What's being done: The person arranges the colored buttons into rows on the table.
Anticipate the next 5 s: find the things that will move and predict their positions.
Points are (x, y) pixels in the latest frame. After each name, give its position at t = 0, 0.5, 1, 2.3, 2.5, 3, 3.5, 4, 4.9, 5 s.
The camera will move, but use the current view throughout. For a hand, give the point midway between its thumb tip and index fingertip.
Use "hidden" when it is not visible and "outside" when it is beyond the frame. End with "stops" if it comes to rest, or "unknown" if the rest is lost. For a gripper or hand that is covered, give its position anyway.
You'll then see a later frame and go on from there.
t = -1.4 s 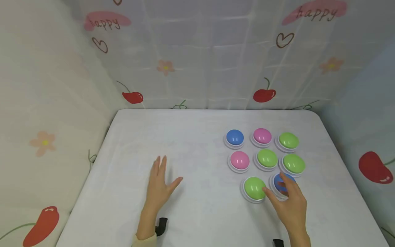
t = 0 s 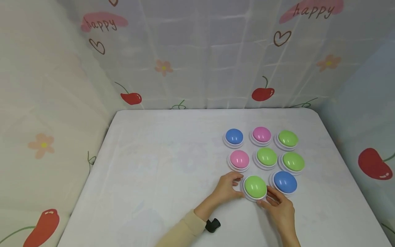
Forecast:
green dome button with white base: (255, 187) (254, 188) (246, 188) (179, 140) (176, 138) (173, 138) stops
left hand: (246, 186) (248, 188) (241, 189) (175, 142) (172, 141) (169, 140) (168, 141) (167, 141) (170, 143) (174, 144)
right hand: (265, 194) (264, 194) (256, 192) (188, 141) (185, 140) (182, 139) (180, 139) (180, 140) (187, 148) (189, 152)

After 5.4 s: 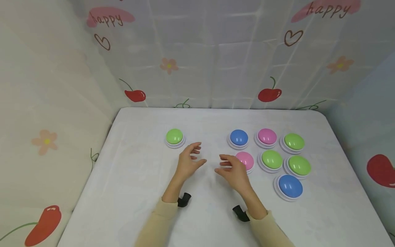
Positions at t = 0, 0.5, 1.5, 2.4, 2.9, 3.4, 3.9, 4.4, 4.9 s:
pink dome button with white base: (244, 162) (244, 162) (243, 162) (243, 162) (239, 160) (222, 146) (203, 138) (197, 137) (196, 137)
left hand: (205, 151) (232, 160) (239, 161) (238, 162) (234, 161) (218, 148) (199, 142) (193, 142) (192, 142)
right hand: (220, 162) (252, 170) (252, 169) (252, 168) (246, 166) (229, 151) (210, 141) (203, 140) (203, 139)

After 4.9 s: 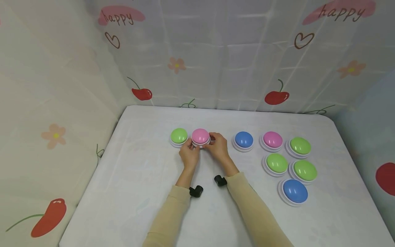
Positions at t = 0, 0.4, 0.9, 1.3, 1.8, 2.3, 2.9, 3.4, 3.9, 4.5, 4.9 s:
blue dome button with white base: (244, 141) (244, 141) (244, 141) (244, 141) (244, 141) (244, 141) (244, 140) (242, 141) (233, 137) (223, 138) (222, 138)
left hand: (196, 142) (197, 143) (197, 144) (197, 144) (204, 142) (230, 140) (239, 142) (238, 143) (230, 142) (221, 143) (219, 143)
right hand: (208, 140) (208, 140) (207, 140) (208, 140) (220, 145) (251, 146) (251, 146) (248, 146) (239, 142) (230, 141) (229, 141)

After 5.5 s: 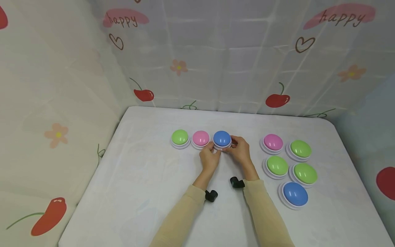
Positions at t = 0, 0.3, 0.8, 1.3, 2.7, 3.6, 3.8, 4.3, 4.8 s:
blue dome button with white base: (294, 194) (294, 194) (294, 194) (294, 194) (294, 194) (295, 194) (294, 194) (280, 184) (246, 163)
left hand: (219, 145) (219, 146) (219, 146) (219, 146) (284, 186) (287, 193) (287, 193) (273, 183) (240, 164)
right hand: (229, 142) (228, 143) (228, 143) (229, 143) (316, 198) (303, 199) (302, 200) (289, 189) (254, 168)

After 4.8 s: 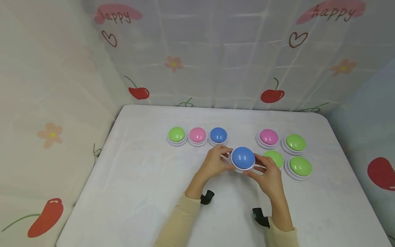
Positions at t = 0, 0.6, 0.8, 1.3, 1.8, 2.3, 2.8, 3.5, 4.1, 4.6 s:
blue dome button with white base: (243, 158) (194, 148) (186, 150) (175, 152) (172, 153) stops
left hand: (237, 159) (190, 150) (182, 152) (170, 155) (168, 156) (168, 157) (168, 157) (168, 158) (167, 157) (205, 151)
right hand: (251, 163) (203, 151) (195, 152) (183, 155) (180, 156) (181, 157) (181, 157) (181, 157) (185, 158) (227, 166)

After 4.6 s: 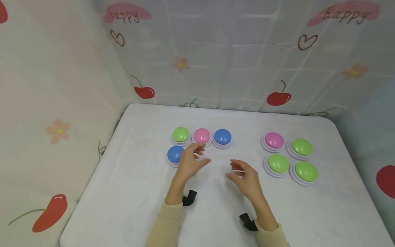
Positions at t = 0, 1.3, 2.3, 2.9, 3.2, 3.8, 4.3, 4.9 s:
green dome button with white base: (277, 165) (278, 164) (265, 156) (247, 148) (232, 149) (209, 154) (203, 156) (201, 157)
left hand: (209, 153) (273, 164) (259, 156) (242, 150) (228, 151) (205, 158) (199, 161) (197, 162)
right hand: (231, 168) (285, 172) (271, 162) (253, 153) (238, 154) (216, 157) (210, 158) (208, 159)

